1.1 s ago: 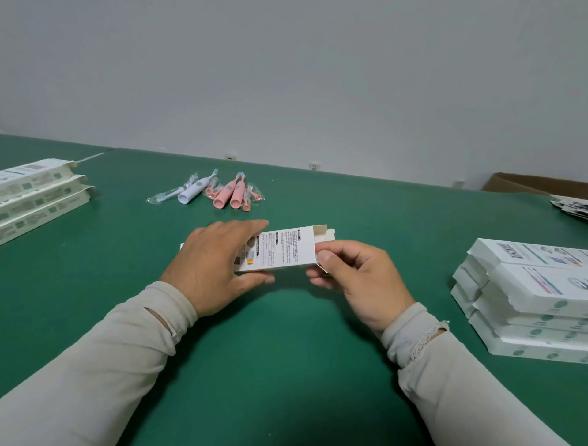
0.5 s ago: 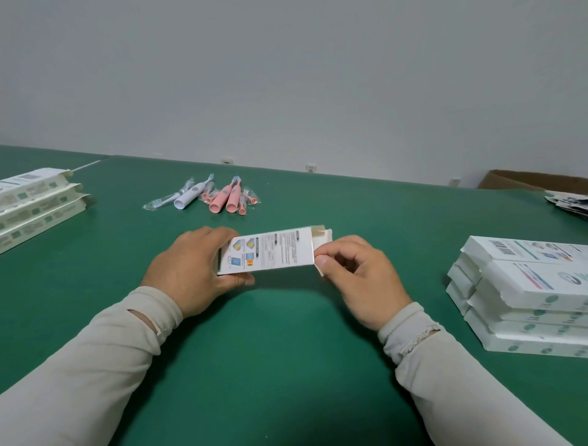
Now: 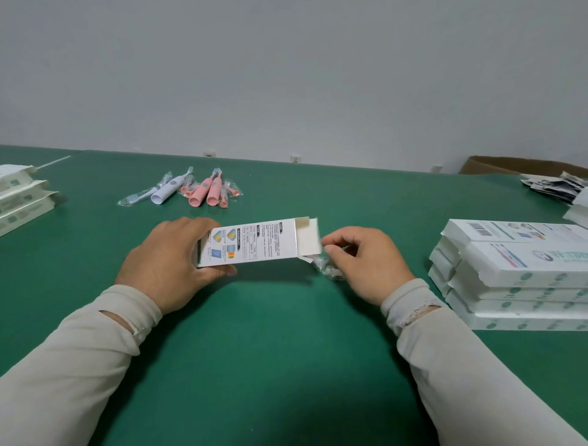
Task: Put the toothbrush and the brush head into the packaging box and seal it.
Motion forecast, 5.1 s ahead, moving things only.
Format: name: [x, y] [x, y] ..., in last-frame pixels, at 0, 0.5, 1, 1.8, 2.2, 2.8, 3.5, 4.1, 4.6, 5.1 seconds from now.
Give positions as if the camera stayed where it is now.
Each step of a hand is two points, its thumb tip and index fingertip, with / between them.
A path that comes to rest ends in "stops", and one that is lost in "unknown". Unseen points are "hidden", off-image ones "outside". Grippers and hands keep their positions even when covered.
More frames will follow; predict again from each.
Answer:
white printed toothbrush box: [239, 244] [230, 235] [241, 242] [252, 251] [249, 248] [232, 234] [240, 241] [247, 244] [253, 252] [243, 244]
white brush head in clear wrapper: [336, 274] [344, 275] [325, 243] [316, 236] hidden hidden hidden hidden hidden hidden
white brush head in clear wrapper: [319, 262] [319, 262] [319, 262] hidden hidden [317, 260] [332, 216] hidden hidden hidden
left hand: [234, 268]/[221, 235] [225, 258]/[209, 228] [231, 261]/[218, 225] [242, 268]/[231, 231] [237, 268]/[227, 231] [225, 256]/[208, 227] [233, 263]/[218, 231] [239, 265]/[225, 231] [246, 271]/[231, 235] [236, 269]/[221, 236]
right hand: [328, 246]/[322, 248] [350, 275]/[352, 279] [319, 243]/[322, 245] [317, 239]/[318, 241] [326, 252]/[325, 238] [328, 264]/[325, 256] [335, 214]/[351, 206] [312, 225]/[321, 242] [318, 239]/[322, 242] [324, 243]/[314, 215]

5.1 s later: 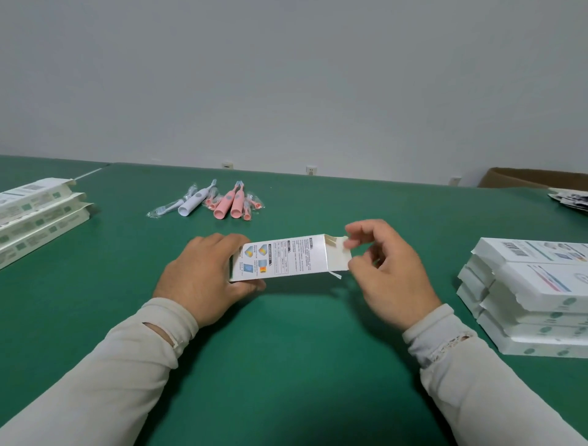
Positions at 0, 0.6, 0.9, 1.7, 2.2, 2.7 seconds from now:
white printed toothbrush box: [270, 258] [270, 261] [269, 258] [278, 255] [298, 249] [519, 200]
left hand: [264, 283]/[249, 250] [264, 285]/[252, 252] [267, 283]/[252, 253] [270, 275]/[253, 244] [261, 281]/[265, 236] [460, 233]/[447, 205]
right hand: [353, 259]/[344, 232] [329, 263]/[323, 243] [330, 259]/[318, 238] [338, 247]/[336, 249] [360, 246]/[356, 232] [355, 270]/[361, 286]

